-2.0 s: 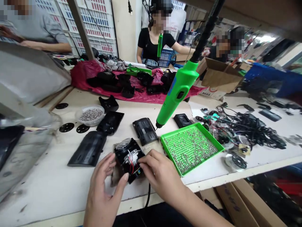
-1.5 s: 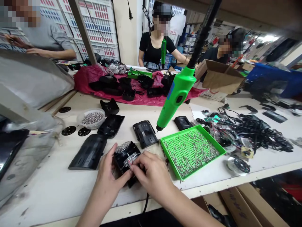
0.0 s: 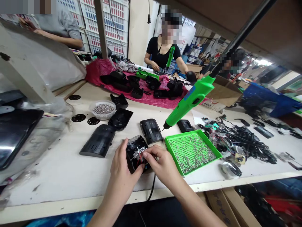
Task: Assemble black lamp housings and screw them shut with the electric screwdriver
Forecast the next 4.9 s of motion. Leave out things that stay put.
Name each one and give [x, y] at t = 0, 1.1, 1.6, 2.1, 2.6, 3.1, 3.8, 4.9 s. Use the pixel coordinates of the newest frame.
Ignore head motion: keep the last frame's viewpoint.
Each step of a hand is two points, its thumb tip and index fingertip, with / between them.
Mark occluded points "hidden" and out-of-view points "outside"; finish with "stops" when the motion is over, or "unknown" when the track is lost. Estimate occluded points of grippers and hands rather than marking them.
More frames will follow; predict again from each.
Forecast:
black lamp housing with wiring and power cord: [138, 154] [140, 154] [140, 156] [138, 154] [138, 155] [141, 156] [140, 156] [133, 160]
curved black housing cover: [151, 131] [151, 131] [151, 131] [151, 131] [151, 131] [151, 131] [150, 129] [137, 154]
left hand: [139, 160]/[128, 138] [140, 160]/[127, 139] [141, 160]/[126, 139] [142, 160]/[126, 139] [141, 160]/[126, 140] [141, 161]/[126, 139] [126, 156]/[120, 141] [113, 167]/[116, 153]
right hand: [144, 153]/[142, 157] [149, 145]/[148, 146] [150, 148]/[148, 149] [146, 149]/[147, 151] [145, 155]/[146, 158] [148, 134]/[147, 136] [149, 138]/[156, 124] [139, 172]/[148, 144]

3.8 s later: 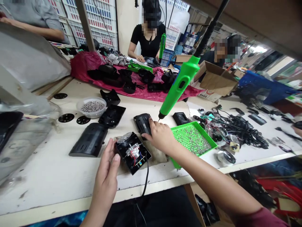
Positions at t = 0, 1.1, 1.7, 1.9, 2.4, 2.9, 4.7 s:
black lamp housing with wiring and power cord: [133, 153] [125, 157] [138, 159] [138, 159] [139, 156] [142, 154] [143, 155]
curved black housing cover: [144, 125] [118, 154] [134, 158] [136, 158] [141, 154] [148, 152] [154, 151]
left hand: [118, 154]/[111, 139] [103, 167]/[108, 151] [139, 147]/[130, 138] [142, 146]/[134, 139] [145, 141]/[136, 136] [149, 142]/[135, 135] unknown
right hand: [143, 134]/[150, 119] [132, 170]/[139, 140] [147, 172]/[151, 147] [146, 171]/[152, 146] [145, 170]/[154, 142] [145, 167]/[155, 138] [160, 161]/[159, 162]

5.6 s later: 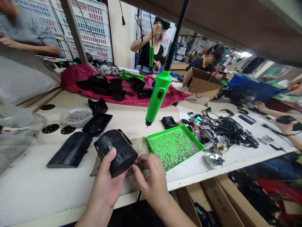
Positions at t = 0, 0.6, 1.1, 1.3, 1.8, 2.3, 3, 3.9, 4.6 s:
black lamp housing with wiring and power cord: [116, 156] [127, 166] [126, 167] [124, 171] [125, 170] [125, 171] [126, 168] [132, 168] [112, 163]
curved black housing cover: [116, 151] [128, 170] [128, 170] [126, 173] [127, 173] [128, 173] [130, 166] [134, 165] [111, 158]
left hand: [115, 150]/[118, 143] [137, 171]/[115, 149] [138, 174]/[119, 154] [132, 174]/[121, 159] [135, 170]/[120, 155] [100, 163]/[120, 152] [82, 161]/[117, 145] [137, 169]/[122, 153] [108, 160]/[119, 155]
right hand: [136, 165]/[138, 162] [134, 161]/[132, 141] [132, 154]/[128, 145] [131, 154]/[126, 147] [133, 148]/[131, 141] [116, 175]/[135, 139] [123, 156]/[131, 138] [137, 151]/[139, 137] [137, 156]/[138, 145]

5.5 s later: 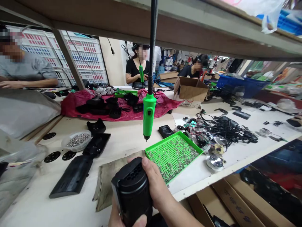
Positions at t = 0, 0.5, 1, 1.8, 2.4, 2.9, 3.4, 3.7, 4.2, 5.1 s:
black lamp housing with wiring and power cord: [133, 192] [129, 187] [118, 192] [122, 191] [122, 191] [122, 190] [122, 187] [121, 185] [122, 186] [121, 191]
curved black housing cover: [135, 197] [131, 190] [119, 188] [122, 188] [122, 188] [123, 187] [123, 184] [121, 181] [123, 183] [121, 187]
green electric screwdriver: [149, 117] [149, 117] [141, 122] [173, 140] [162, 156] [131, 157] [166, 174] [165, 174] [171, 184] [146, 213]
right hand: [144, 156]/[129, 163] [140, 155]/[129, 160] [147, 117]/[136, 118] [156, 148]/[151, 133] [155, 167]/[146, 141] [112, 173]/[115, 152] [164, 194]/[146, 154] [156, 190]/[145, 160] [168, 198]/[152, 162] unknown

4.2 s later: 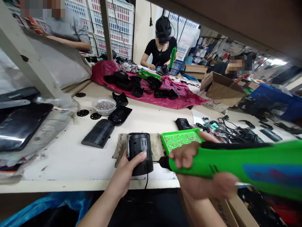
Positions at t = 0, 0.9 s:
green electric screwdriver: [238, 164] [228, 169]

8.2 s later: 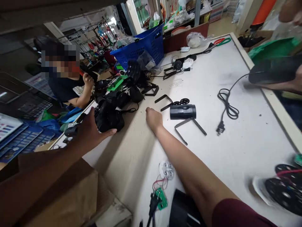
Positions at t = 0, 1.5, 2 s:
black lamp housing with wiring and power cord: [109, 119] [108, 125] [139, 124]
curved black housing cover: [109, 116] [109, 124] [140, 123]
left hand: [114, 128]/[94, 108] [116, 111]/[110, 108] [132, 124]/[127, 123]
right hand: [144, 116]/[146, 112] [151, 104]/[148, 104] [149, 107]/[144, 108]

